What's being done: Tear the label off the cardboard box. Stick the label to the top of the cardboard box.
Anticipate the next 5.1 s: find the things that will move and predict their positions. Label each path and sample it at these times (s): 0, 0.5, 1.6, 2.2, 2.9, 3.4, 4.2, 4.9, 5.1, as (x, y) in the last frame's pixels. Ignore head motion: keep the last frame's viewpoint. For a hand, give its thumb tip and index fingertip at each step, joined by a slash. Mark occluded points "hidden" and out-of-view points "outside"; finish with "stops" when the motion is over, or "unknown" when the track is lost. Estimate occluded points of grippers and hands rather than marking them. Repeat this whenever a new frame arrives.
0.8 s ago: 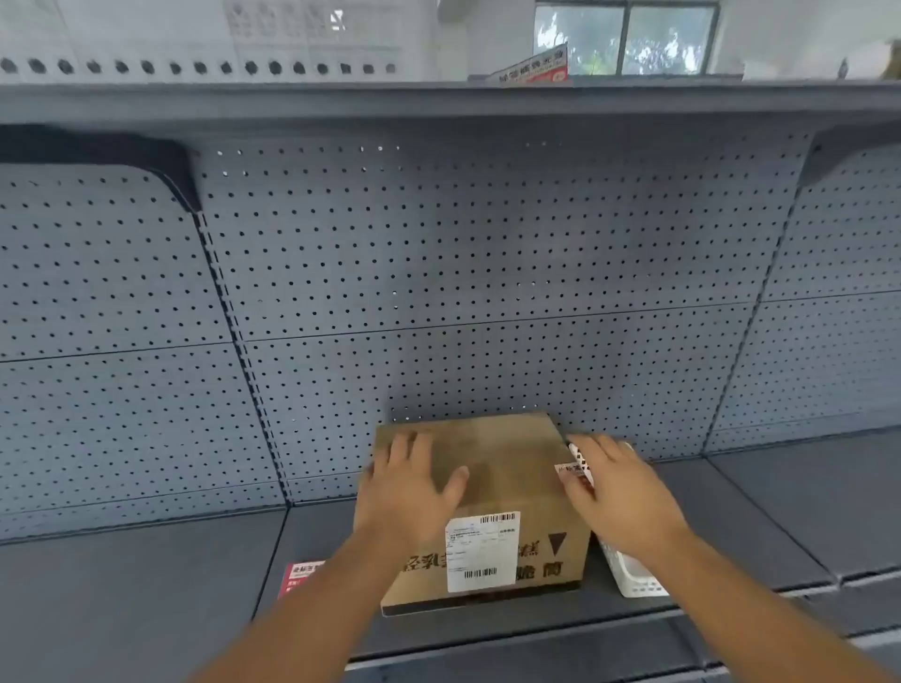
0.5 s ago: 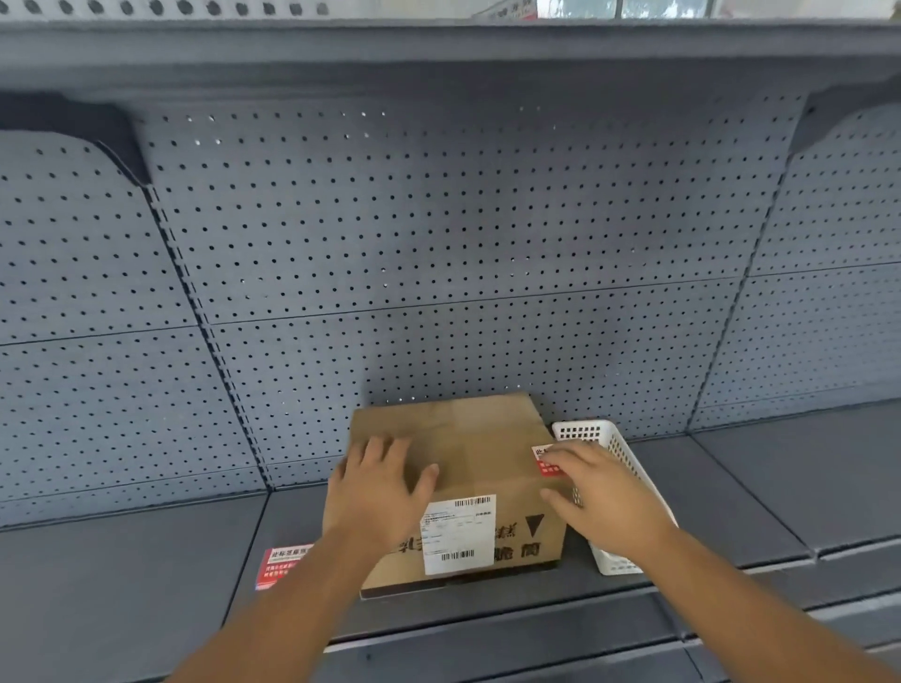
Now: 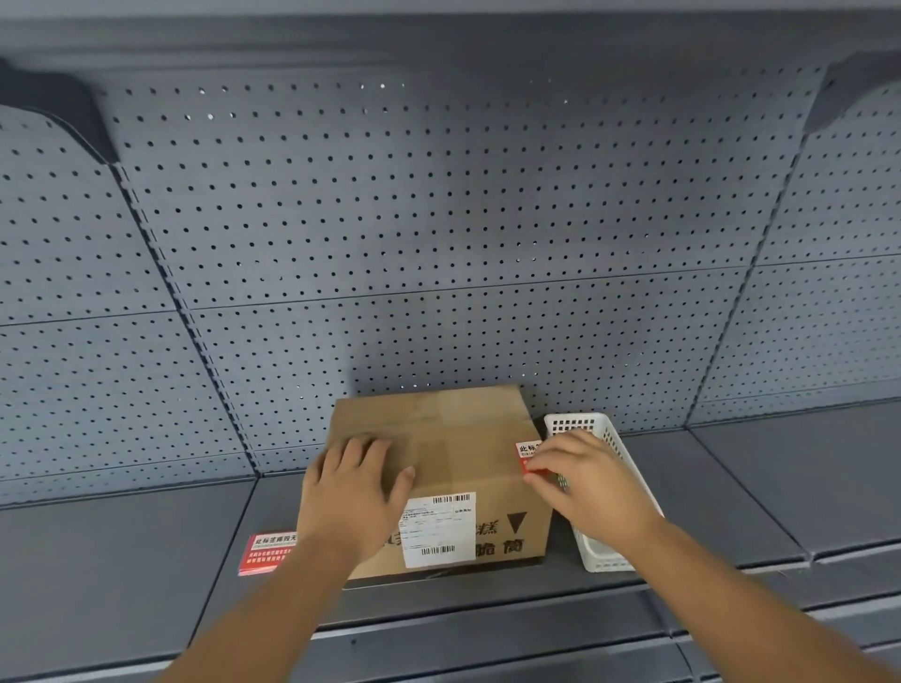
red and white sticker label: (532, 456) (531, 455) (553, 446) (577, 458) (524, 390) (449, 390) (428, 410) (429, 421) (429, 421)
left hand: (407, 467)/(388, 445) (407, 469)/(388, 445) (406, 469)/(387, 448) (406, 469)/(387, 447) (469, 411)/(480, 417) (432, 385)/(438, 393) (401, 401)/(401, 395) (402, 415)/(404, 410) (404, 415)/(407, 411)
right hand: (530, 478)/(528, 471) (533, 471)/(531, 474) (577, 447)/(573, 467) (612, 467)/(595, 467) (541, 393)/(534, 395) (462, 393)/(458, 390) (453, 404)/(469, 424) (455, 407)/(478, 429) (455, 394)/(475, 423)

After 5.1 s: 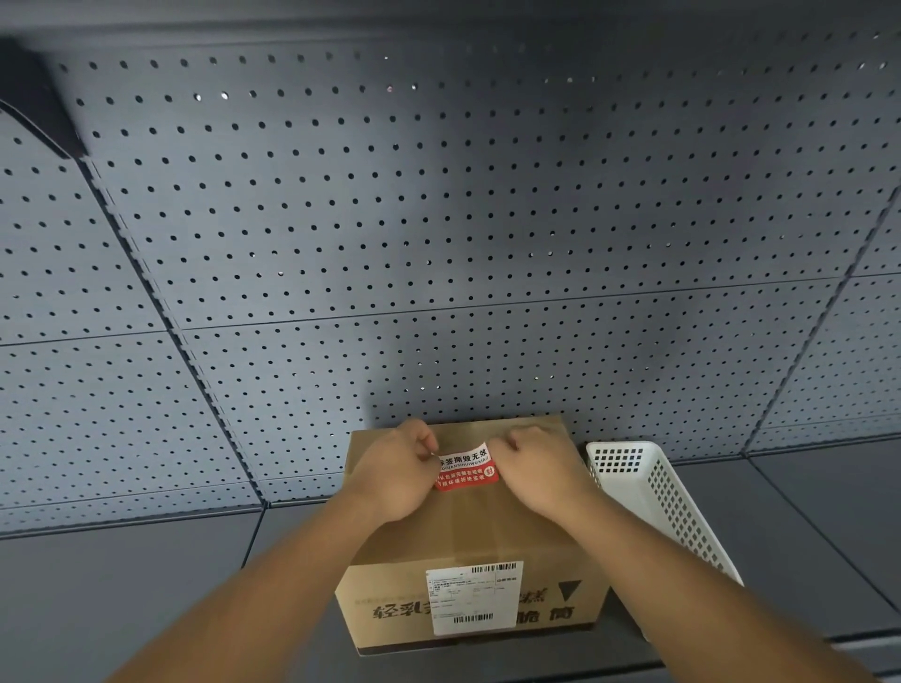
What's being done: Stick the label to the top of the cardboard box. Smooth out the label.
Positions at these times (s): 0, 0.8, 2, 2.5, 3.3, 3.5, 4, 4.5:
left hand: (432, 456)/(435, 453) (434, 464)/(431, 461) (451, 499)/(447, 447) (473, 542)/(469, 465) (484, 568)/(442, 455) (483, 568)/(454, 459) (488, 568)/(448, 463) (490, 565)/(439, 464)
right hand: (494, 434)/(519, 472) (492, 455)/(517, 483) (475, 498)/(481, 445) (477, 517)/(471, 463) (479, 513)/(478, 457) (471, 509)/(471, 455) (486, 503)/(479, 453) (504, 513)/(507, 454)

